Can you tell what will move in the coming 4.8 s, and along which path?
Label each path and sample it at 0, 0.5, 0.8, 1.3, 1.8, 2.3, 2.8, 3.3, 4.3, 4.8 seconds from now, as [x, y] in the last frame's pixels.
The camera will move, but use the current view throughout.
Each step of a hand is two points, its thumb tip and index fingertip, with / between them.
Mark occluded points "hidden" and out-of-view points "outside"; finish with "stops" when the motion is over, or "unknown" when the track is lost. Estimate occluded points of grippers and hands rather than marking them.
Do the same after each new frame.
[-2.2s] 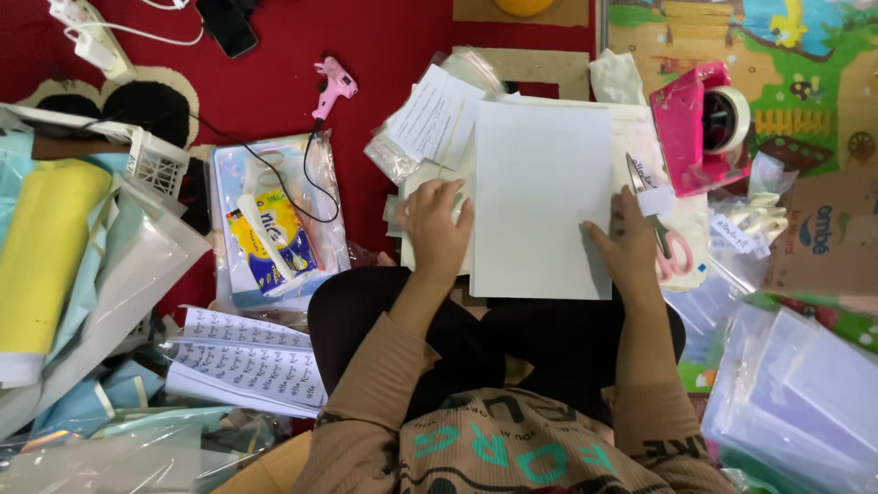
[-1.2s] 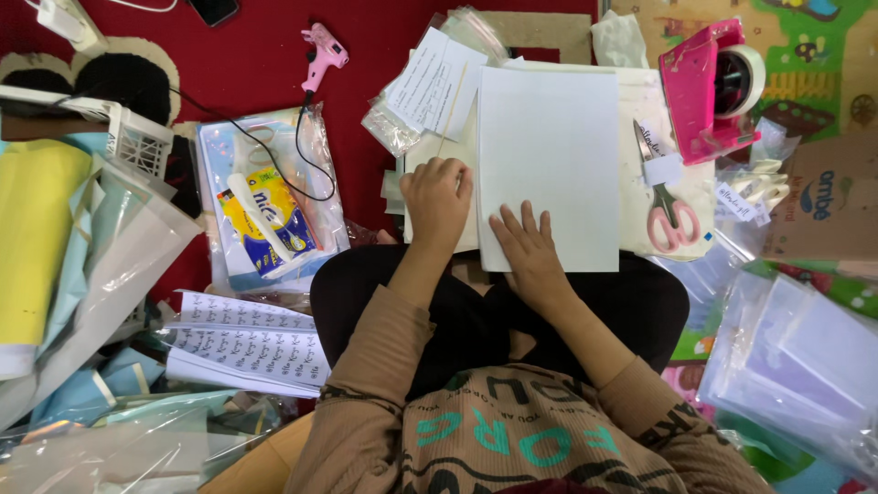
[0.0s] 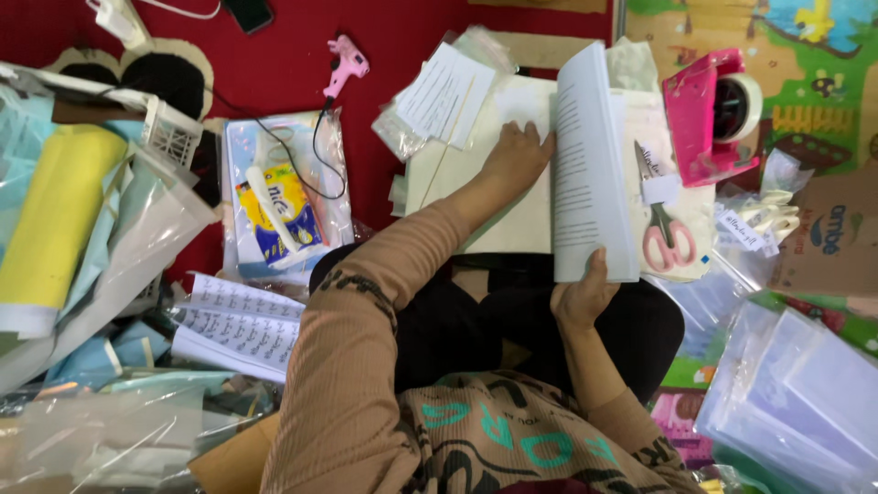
stack of white paper: [593, 167] [565, 181] [543, 185] [547, 184] [547, 184] [547, 182] [548, 183] [548, 185] stops
small blank white card: [523, 110] [473, 177] [391, 154] [444, 135] [447, 141] [447, 141] [447, 141] [447, 141] [448, 134] [532, 209]
left hand: [526, 156]/[547, 138] [467, 174]/[480, 158] [380, 187]/[388, 163] [459, 197]/[467, 163] [502, 285]/[515, 259] [513, 269]/[497, 278] [520, 269]/[509, 278] [515, 271]/[502, 280] [487, 267]/[463, 224] [478, 268]/[476, 257]
right hand: [605, 247]/[617, 228] [546, 244]/[567, 224] [469, 297]/[473, 241] [569, 242]/[611, 213] [573, 241]/[613, 208] [586, 238]/[603, 216] [595, 239]/[614, 217] [599, 245]/[617, 229] [435, 153]/[473, 89] [545, 208]/[550, 206]

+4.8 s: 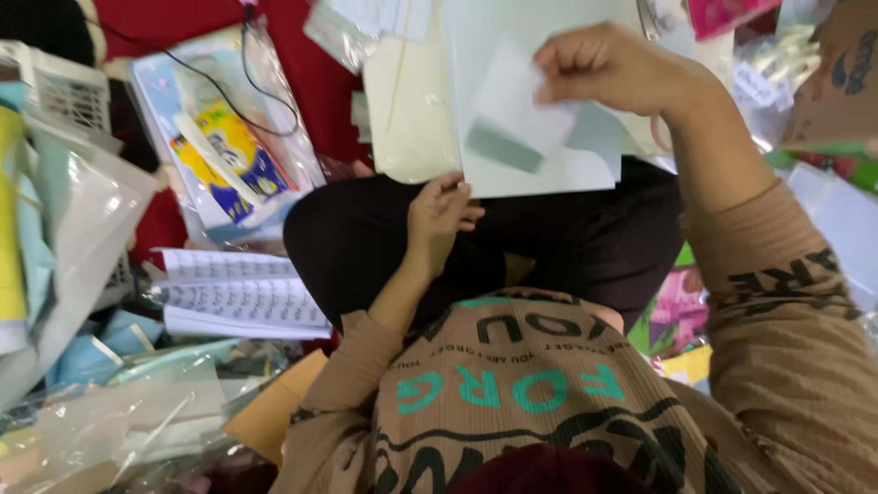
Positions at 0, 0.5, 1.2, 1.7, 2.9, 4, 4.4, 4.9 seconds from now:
small blank white card: [521, 103] [506, 168] [512, 170] [513, 167] [572, 154] [406, 87] stops
white sheet with printed table: hidden hidden hidden hidden [543, 55] [551, 70] [561, 107] [560, 100]
left hand: [467, 187]/[463, 175] [482, 199]/[473, 175] [476, 193]/[469, 180] [481, 186]/[471, 176] [489, 181]/[483, 167] [496, 194]/[496, 172] [493, 188]/[488, 168] [515, 155]/[474, 87]
right hand: [539, 99]/[544, 94] [511, 163]/[509, 148] [550, 192]/[561, 159] [543, 187]/[546, 181] [628, 148]/[628, 150] [653, 103]/[671, 73] [635, 146]/[649, 101] [610, 144]/[632, 106]

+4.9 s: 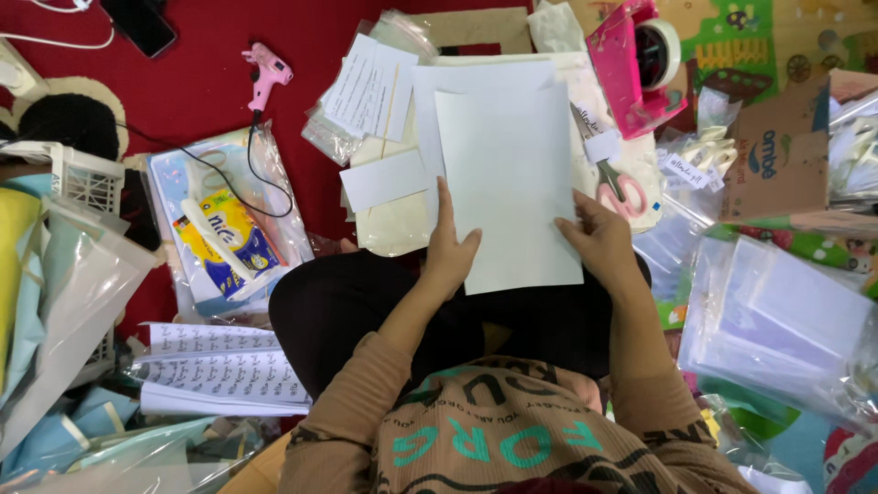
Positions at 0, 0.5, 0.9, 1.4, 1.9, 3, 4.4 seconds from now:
white sheet with printed table: [509, 188] [487, 179] [501, 175] [526, 184] [534, 198] [533, 212] [517, 159]
left hand: [475, 233]/[437, 179] [468, 195]/[476, 182] [475, 210]/[477, 194] [486, 223]/[499, 212] [502, 231]/[512, 212] [497, 218]/[518, 198] [491, 192]/[495, 167]
right hand: [558, 223]/[574, 191] [483, 246]/[489, 197] [520, 172]/[547, 114] [548, 87]/[570, 94] [553, 89]/[575, 94] [532, 112]/[555, 97] unknown

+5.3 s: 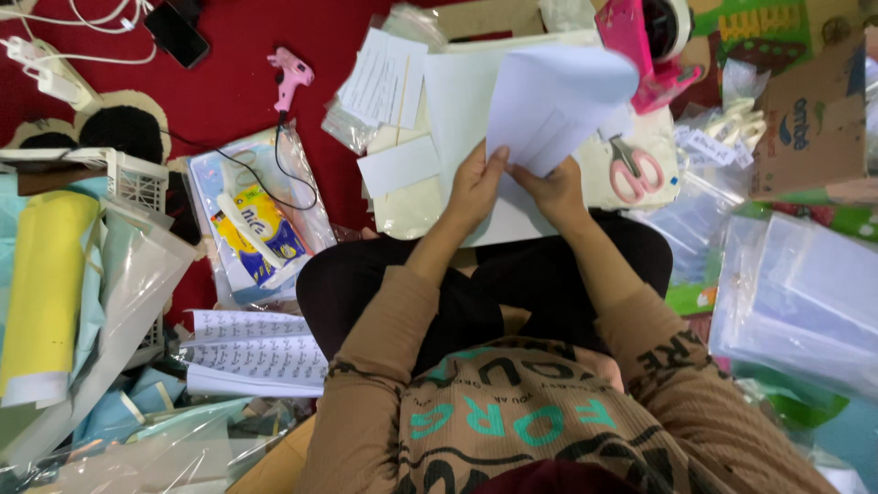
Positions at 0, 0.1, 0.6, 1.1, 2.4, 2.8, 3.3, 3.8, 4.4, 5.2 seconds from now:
white sheet with printed table: [546, 123] [545, 116] [540, 118] [524, 123] [533, 162] [534, 188] [558, 185] [544, 94] [489, 72] [531, 114]
left hand: [500, 142]/[515, 136] [500, 139]/[517, 138] [506, 148]/[522, 127] [508, 155]/[451, 107] [508, 145]/[510, 149] [505, 165]/[494, 167] [445, 153]/[441, 154] [508, 144]/[495, 117] [493, 137]/[486, 118] [495, 157]/[496, 176]
right hand: [507, 168]/[525, 141] [505, 169]/[523, 142] [536, 142]/[539, 120] [548, 126]/[557, 128] [567, 156]/[572, 137] [555, 167]/[561, 166] [581, 163]/[582, 162] [595, 120]/[592, 124] [552, 179]/[546, 190] [547, 195]/[543, 194]

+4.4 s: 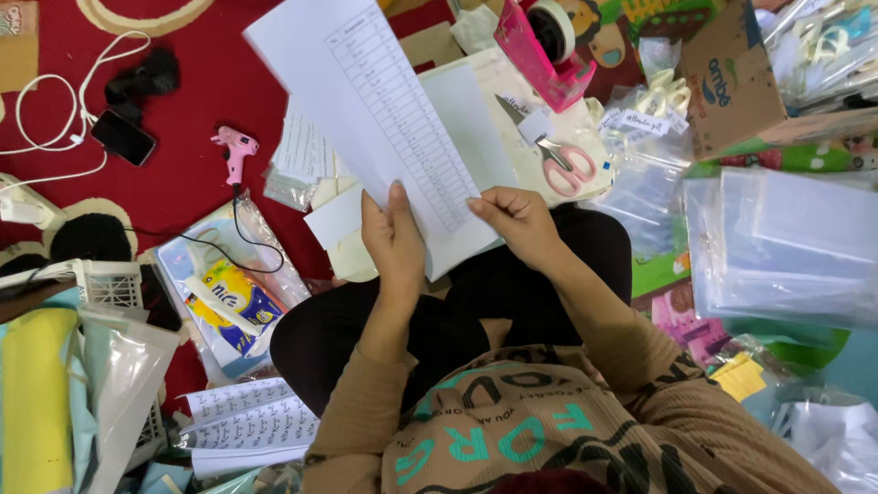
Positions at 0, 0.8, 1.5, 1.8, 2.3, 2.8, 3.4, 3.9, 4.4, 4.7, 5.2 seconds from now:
small blank white card: [338, 217] [338, 217] [338, 217] [334, 214] [378, 220] [450, 227] [456, 231] [455, 231] [457, 235] [455, 232] [464, 231]
white sheet with printed table: [381, 123] [435, 149] [426, 172] [430, 165] stops
left hand: [396, 182]/[389, 164] [411, 195]/[420, 211] [427, 234]/[401, 204] [355, 221]/[332, 195] [392, 220]/[388, 211] [448, 227]/[443, 213] [447, 231]/[447, 214] [455, 233]/[428, 203] [510, 275]/[486, 232] [480, 251]/[455, 210] [480, 249]/[476, 227]
right hand: [472, 201]/[469, 212] [471, 217]/[469, 216] [464, 187]/[468, 164] [463, 186]/[468, 164] [458, 186]/[464, 165] [459, 182]/[462, 165] [463, 184]/[466, 167] [466, 184]/[469, 170] [459, 182]/[462, 174] [462, 182]/[467, 179] [469, 182]/[472, 176]

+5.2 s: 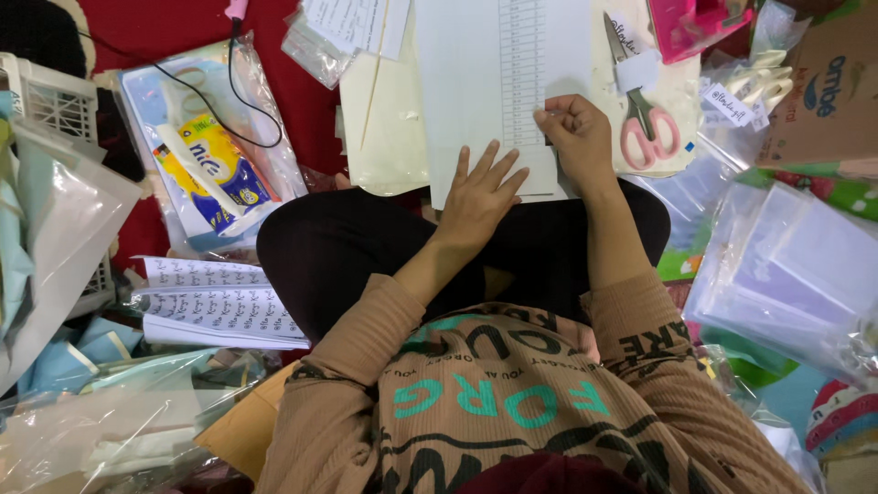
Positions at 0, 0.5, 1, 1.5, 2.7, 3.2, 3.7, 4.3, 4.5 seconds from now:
wooden skewer with clear plastic sleeve: [376, 69] [376, 69] [376, 69] [376, 69] [508, 166] [501, 169] [490, 159] outside outside
left hand: [523, 196]/[530, 170] [522, 199]/[539, 188] [522, 191]/[528, 171] [455, 124]/[448, 114] [437, 171]/[430, 176] [437, 178]/[432, 180] [424, 164]/[422, 168] [384, 68]/[358, 41] [487, 192]/[484, 138]
right hand: [541, 113]/[546, 106] [539, 111]/[545, 104] [541, 110]/[549, 100] [543, 104]/[554, 90] [553, 109]/[550, 99] [558, 105]/[550, 95] [564, 97]/[552, 93] [542, 122]/[559, 95] [504, 198]/[510, 139]

